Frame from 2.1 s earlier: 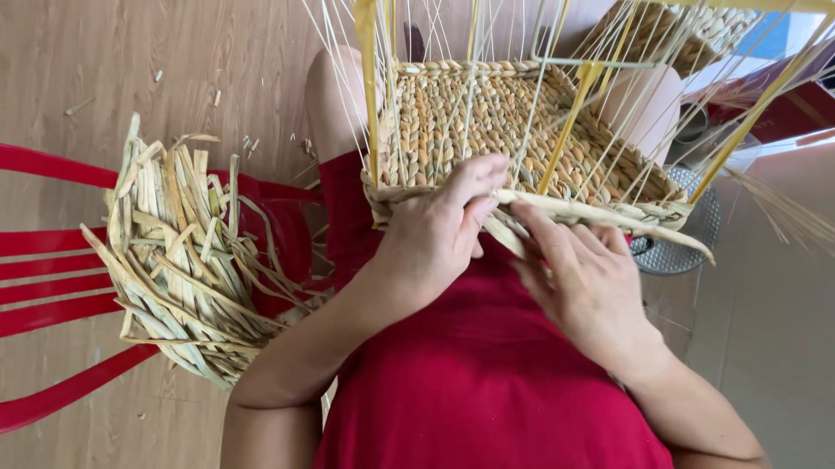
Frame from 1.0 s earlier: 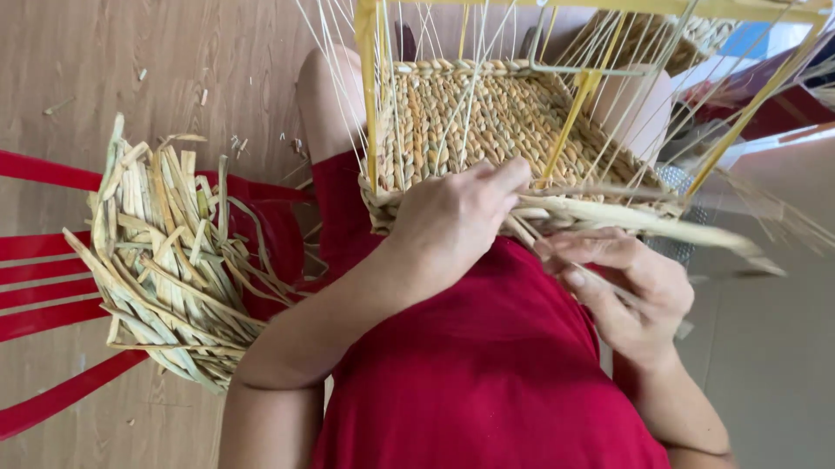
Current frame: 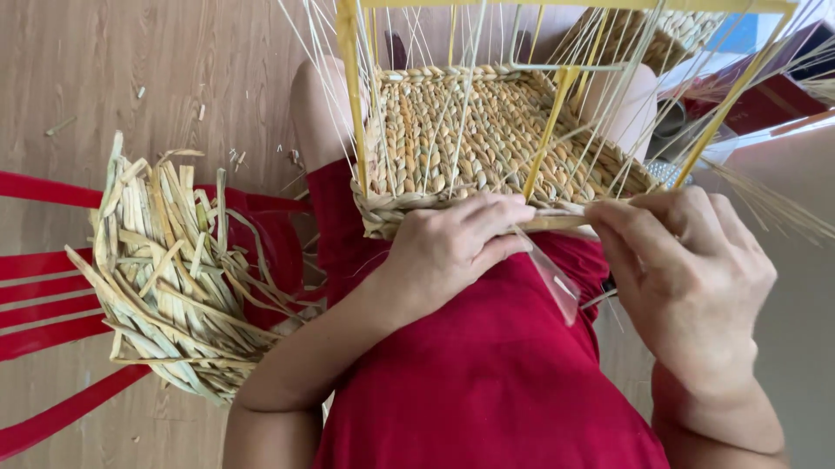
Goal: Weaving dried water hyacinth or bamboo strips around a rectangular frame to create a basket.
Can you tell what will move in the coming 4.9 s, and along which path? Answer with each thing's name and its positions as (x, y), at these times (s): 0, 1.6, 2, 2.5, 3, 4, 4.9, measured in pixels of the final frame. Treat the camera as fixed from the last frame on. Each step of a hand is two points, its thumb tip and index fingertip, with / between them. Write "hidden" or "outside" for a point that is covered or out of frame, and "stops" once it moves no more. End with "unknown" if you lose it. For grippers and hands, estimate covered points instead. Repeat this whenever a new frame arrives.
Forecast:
woven basket on yellow rectangular frame: (489, 134) (481, 155) (472, 145) (472, 145) (472, 145) (472, 145) (494, 137)
long dried water hyacinth strip: hidden hidden hidden hidden (183, 228) (653, 243) (635, 208)
left hand: (525, 246)/(523, 202) (442, 210)/(445, 185) (242, 231)/(236, 226) (228, 228)/(221, 235) (199, 236)/(203, 234) (456, 256)/(459, 230) (526, 243)/(542, 237)
right hand: (584, 225)/(596, 215) (757, 216)/(753, 232) unknown

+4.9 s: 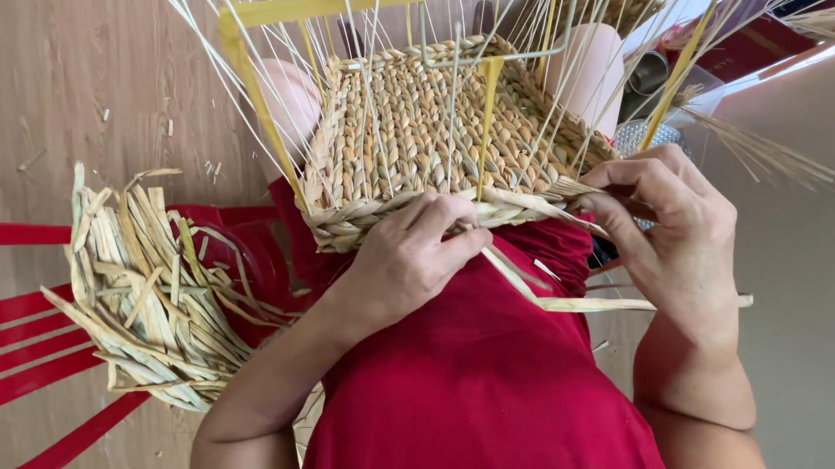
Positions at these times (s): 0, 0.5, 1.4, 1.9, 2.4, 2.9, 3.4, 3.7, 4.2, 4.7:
woven basket on yellow rectangular frame: (444, 130) (442, 125) (440, 125) (440, 123) (436, 126) (435, 128) (434, 129) (437, 124) (441, 126) (422, 130)
long dried water hyacinth strip: (581, 195) (564, 215) (561, 214) (562, 215) (546, 189) (612, 199) (620, 235) (619, 185) (596, 198) (595, 225)
left hand: (475, 243)/(489, 236) (471, 167)/(467, 161) (456, 157)/(460, 150) (457, 159)/(463, 151) (457, 200)/(453, 183) (493, 194)/(491, 183) (483, 206)/(487, 185) (510, 182)/(509, 177) (520, 187)/(533, 170) (528, 238)/(532, 213)
right hand: (584, 197)/(596, 176) (505, 214)/(517, 194) (492, 185)/(494, 169) (491, 177)/(493, 167) (510, 267)/(528, 221) (573, 220)/(587, 190) (544, 173)/(551, 159) (601, 254)/(570, 239) (578, 212)/(591, 194) (621, 246)/(600, 203)

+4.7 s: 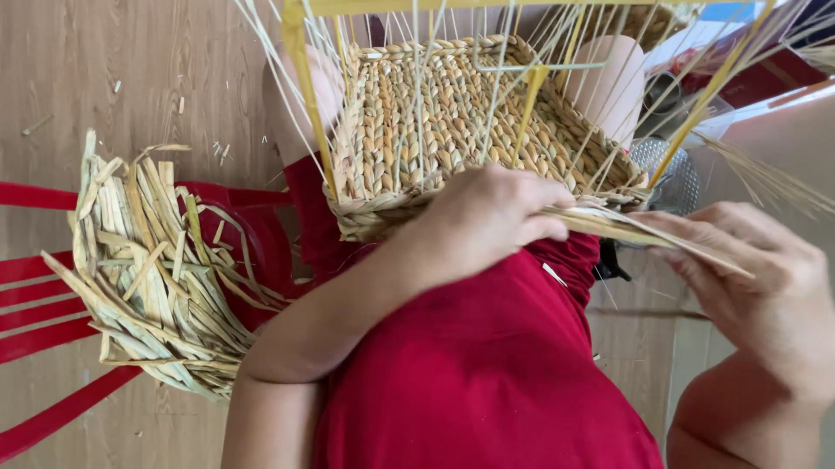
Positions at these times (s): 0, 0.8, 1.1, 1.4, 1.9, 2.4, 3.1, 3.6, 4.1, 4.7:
woven basket on yellow rectangular frame: (463, 120) (450, 135) (439, 130) (442, 126) (489, 117) (488, 117) (481, 129) (484, 122) stops
left hand: (568, 238)/(575, 213) (581, 191)/(593, 169) (585, 175)/(589, 161) (562, 204)/(564, 194) (558, 199)/(557, 173) (593, 196)/(580, 189) (574, 205)/(581, 198) (587, 184)/(574, 181) (604, 182)/(608, 168) (604, 234)/(615, 178)
right hand: (661, 256)/(646, 211) (737, 204)/(712, 201) (694, 260)/(670, 229) (584, 231)/(624, 191) (619, 239)/(667, 213) (634, 229)/(644, 207) (590, 191)/(595, 177) (682, 241)/(638, 226) (646, 205)/(662, 195) (642, 262)/(646, 229)

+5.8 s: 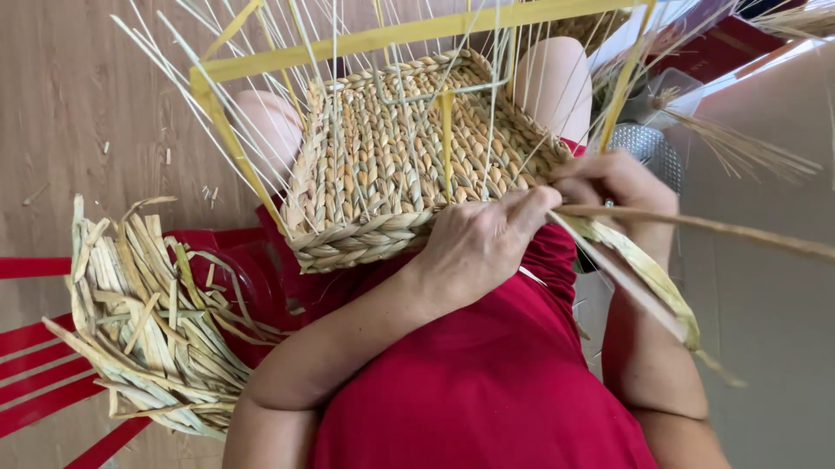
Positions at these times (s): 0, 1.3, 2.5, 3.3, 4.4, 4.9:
left hand: (531, 202)/(539, 198) (537, 209)/(544, 154) (564, 180)/(574, 164) (546, 201)/(571, 140) (565, 184)/(557, 180) (574, 161)/(575, 151)
right hand: (567, 182)/(565, 171) (583, 254)/(594, 228) (621, 183)/(641, 137) (596, 236)/(606, 193) (581, 175)/(568, 116) (600, 168)/(595, 156)

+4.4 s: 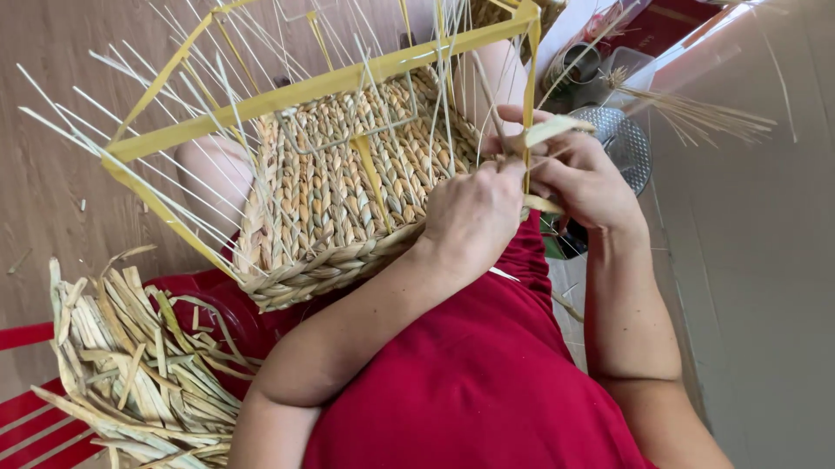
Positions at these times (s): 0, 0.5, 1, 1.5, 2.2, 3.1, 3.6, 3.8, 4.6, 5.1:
woven basket on yellow rectangular frame: (365, 176) (360, 166) (356, 173) (363, 171) (362, 172) (247, 114) (387, 197) (386, 208) (327, 218) (310, 221)
left hand: (514, 179)/(508, 175) (509, 159)/(512, 148) (436, 127)/(490, 110) (492, 194)/(507, 193) (527, 178)/(531, 160) (171, 136)/(93, 87) (204, 253)/(200, 241) (235, 278)/(227, 260) (223, 284)/(210, 280) (215, 292)/(210, 288)
right hand: (528, 169)/(508, 112) (550, 157)/(543, 147) (568, 138)/(559, 140) (716, 131)/(702, 116) (611, 224)/(587, 212) (590, 115)/(578, 91) (577, 149)/(574, 107) (564, 177)/(566, 138) (287, 244)/(276, 241) (263, 261)/(232, 253)

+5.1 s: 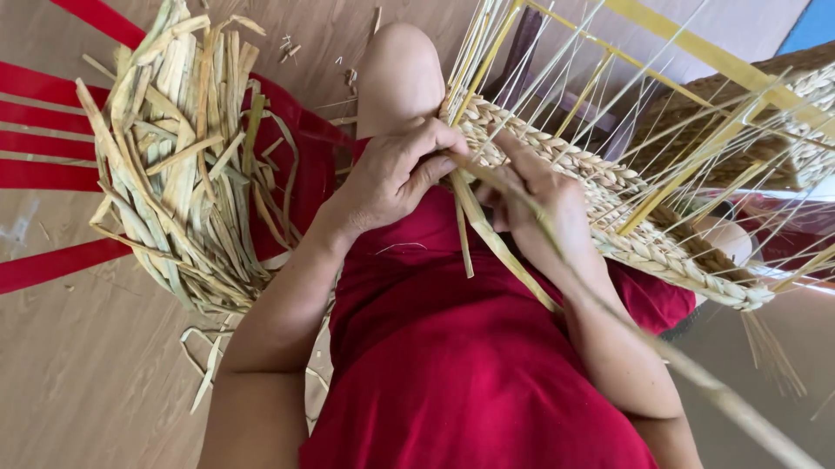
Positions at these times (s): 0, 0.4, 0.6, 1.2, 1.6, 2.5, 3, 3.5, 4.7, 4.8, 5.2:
woven basket on yellow rectangular frame: (600, 189) (596, 186) (594, 185) (582, 188) (586, 188) (596, 187) (596, 187) (596, 187) (623, 191) (624, 192) (631, 191)
long dried water hyacinth strip: hidden hidden hidden hidden hidden (312, 143) (569, 251) hidden (557, 200) (559, 201) (591, 216)
yellowish dried water hyacinth strip: hidden hidden hidden hidden hidden (254, 151) (210, 128) (246, 122) stops
left hand: (459, 158)/(460, 151) (478, 150)/(469, 138) (478, 153)/(476, 145) (309, 118)/(311, 111) (259, 156)/(250, 141) (300, 159)/(302, 151) (239, 124)/(223, 114) (413, 138)/(412, 134) (475, 160)/(469, 155) (476, 162)/(471, 157) (495, 140)/(487, 125)
right hand: (511, 173)/(490, 139) (478, 210)/(480, 195) (521, 212)/(544, 173) (585, 235)/(584, 231) (580, 243)/(578, 233) (474, 231)/(477, 163) (594, 279)/(586, 272) unknown

